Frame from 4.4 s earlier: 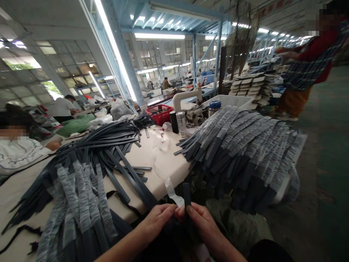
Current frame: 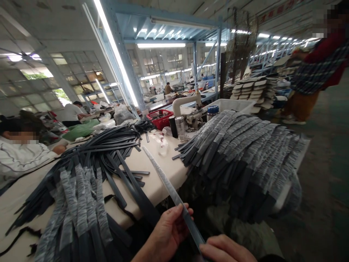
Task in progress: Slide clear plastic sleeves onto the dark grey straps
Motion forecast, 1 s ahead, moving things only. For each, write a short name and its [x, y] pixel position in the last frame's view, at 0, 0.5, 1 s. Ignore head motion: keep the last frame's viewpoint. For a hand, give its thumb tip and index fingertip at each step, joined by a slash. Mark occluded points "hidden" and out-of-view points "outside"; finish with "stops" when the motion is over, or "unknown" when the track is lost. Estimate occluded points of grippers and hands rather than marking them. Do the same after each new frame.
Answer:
dark grey strap: [195, 233] [181, 208] [174, 219]
clear plastic sleeve: [165, 180] [176, 196] [174, 219]
left hand: [182, 205]/[186, 206] [171, 183]/[178, 184] [179, 184]/[184, 184]

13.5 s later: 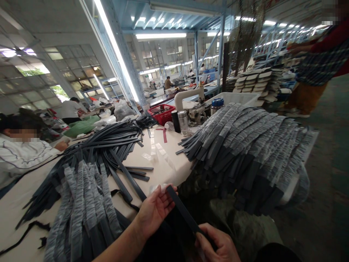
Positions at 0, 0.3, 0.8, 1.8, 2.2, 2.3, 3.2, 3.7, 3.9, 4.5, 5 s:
dark grey strap: hidden [188, 215] [186, 206] [190, 214] [189, 213] [189, 213] [191, 214] [189, 215] [189, 214] [189, 216] [176, 205]
clear plastic sleeve: [160, 188] [159, 189] [173, 204] [158, 184] [159, 186] [159, 186] [158, 187] [159, 187] [159, 187] [160, 188] [163, 206]
left hand: [162, 186]/[171, 186] [164, 188]/[173, 188] [180, 215]/[186, 226] [162, 186]/[165, 187] [163, 187]/[166, 190] [163, 187]/[166, 189] [163, 187]/[165, 189] [164, 188]/[166, 189] [164, 188]/[165, 190] [165, 188]/[166, 190] [181, 216]/[182, 224]

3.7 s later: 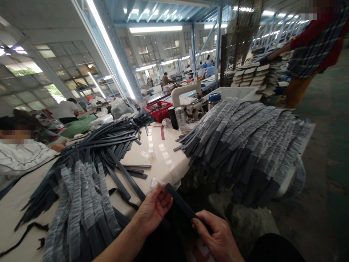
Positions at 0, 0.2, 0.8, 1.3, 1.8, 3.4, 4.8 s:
dark grey strap: [187, 210] [187, 210] [187, 211] [173, 202] [172, 186] hidden hidden
clear plastic sleeve: [156, 184] [156, 184] [157, 185] [161, 203] [166, 196] hidden [170, 182]
left hand: [161, 185]/[163, 186] [161, 185]/[163, 187] [162, 185]/[164, 187] [178, 212]/[180, 220] [170, 197]/[171, 199] unknown
right hand: [192, 218]/[192, 228] [192, 216]/[193, 227] [191, 218]/[192, 229] [172, 202]/[169, 209] [172, 188]/[170, 195] unknown

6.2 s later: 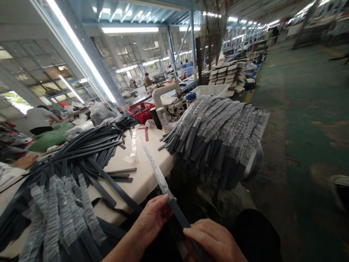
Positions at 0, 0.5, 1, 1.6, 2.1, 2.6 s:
dark grey strap: [182, 219] [169, 203] [170, 208] [192, 212] [110, 209] [29, 237]
clear plastic sleeve: [157, 171] [162, 188] [171, 205] [189, 221] [110, 209] hidden
left hand: [169, 195]/[171, 197] [157, 174]/[164, 173] [177, 187]/[184, 190] [202, 225]/[204, 244] [101, 170]/[113, 169] unknown
right hand: [194, 250]/[185, 233] [187, 240]/[180, 238] [201, 203]/[192, 210] [207, 172]/[196, 175] unknown

